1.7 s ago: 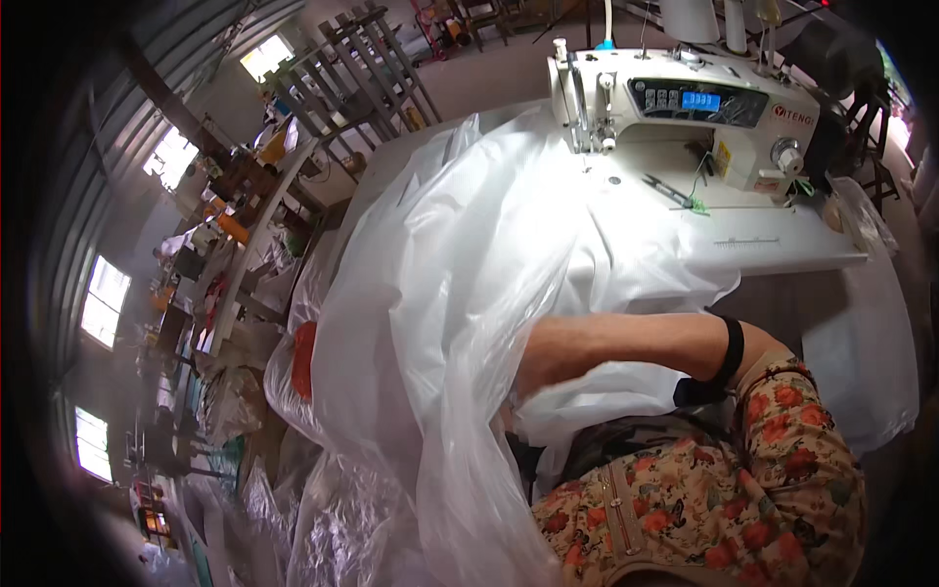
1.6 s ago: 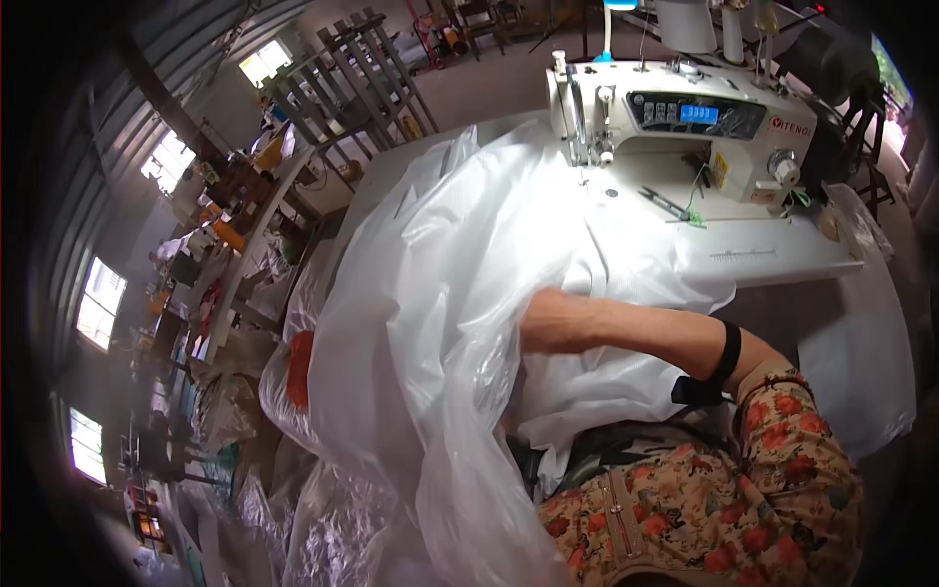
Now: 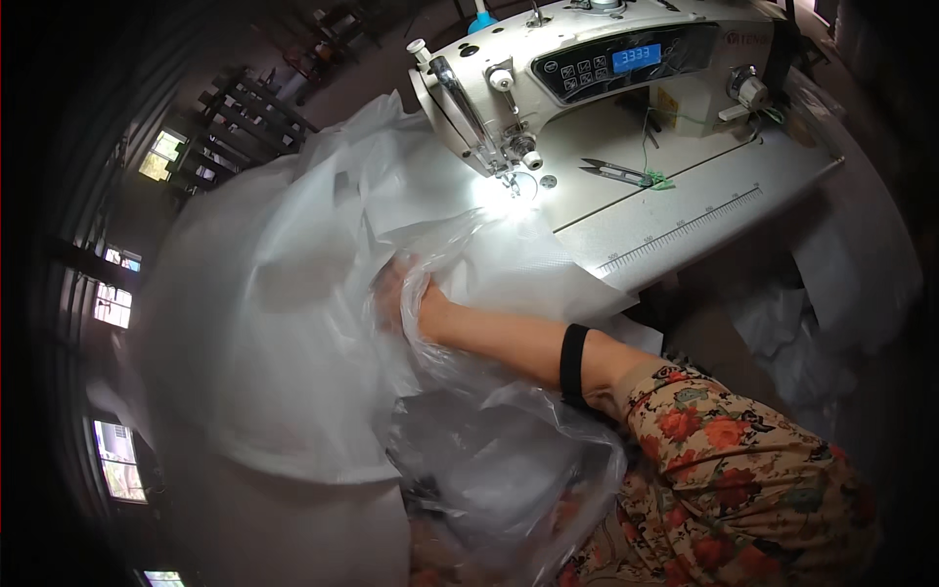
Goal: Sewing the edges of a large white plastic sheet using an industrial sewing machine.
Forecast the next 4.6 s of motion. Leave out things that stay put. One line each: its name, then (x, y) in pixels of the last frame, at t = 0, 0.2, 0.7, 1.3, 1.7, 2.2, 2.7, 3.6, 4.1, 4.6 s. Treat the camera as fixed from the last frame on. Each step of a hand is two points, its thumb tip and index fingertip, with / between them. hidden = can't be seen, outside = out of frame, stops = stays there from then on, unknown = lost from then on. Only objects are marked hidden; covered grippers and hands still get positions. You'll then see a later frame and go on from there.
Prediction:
large white plastic sheet with clear liner: (345, 323) (371, 345) (389, 355) (427, 381) (448, 402) (449, 421) (452, 416) (463, 412) (485, 389) (476, 430)
left hand: (558, 471)/(562, 451) (559, 483)/(562, 462) (569, 471)/(572, 427) (529, 557)/(535, 554) (542, 381)/(533, 368) (604, 439)/(598, 428) (557, 543)/(545, 531) (530, 429)/(530, 429) (555, 447)/(556, 450) (637, 430)/(637, 426)
right hand: (390, 327)/(381, 295) (460, 392)/(430, 371) (614, 286)/(612, 274) (658, 419)/(634, 394) (634, 328)/(634, 332) (624, 384)/(618, 369) (593, 431)/(594, 436) (672, 344)/(673, 334) (661, 344)/(665, 332) (667, 425)/(679, 418)

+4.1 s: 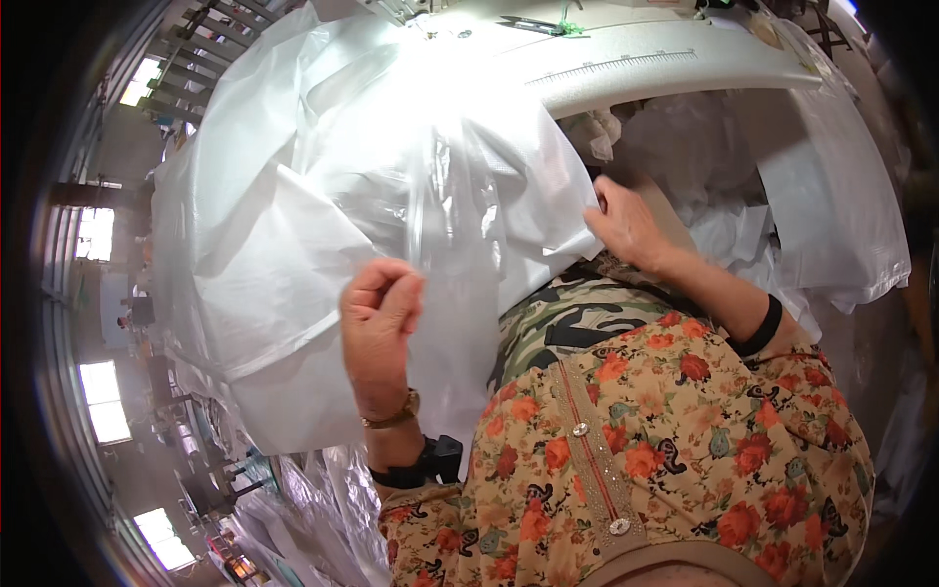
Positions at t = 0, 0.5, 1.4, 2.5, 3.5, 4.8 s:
large white plastic sheet with clear liner: (374, 220) (342, 248) (340, 251) (316, 233) (315, 274) (313, 207)
left hand: (413, 273)/(414, 276) (513, 271)/(516, 269) (508, 317)/(502, 305) (467, 352)/(464, 365) (470, 383)/(461, 348) (499, 304)/(512, 284)
right hand: (586, 209)/(596, 202) (558, 279)/(577, 277) (534, 373)/(546, 361) (427, 297)/(405, 285) (442, 64)/(435, 64) (440, 93)/(443, 69)

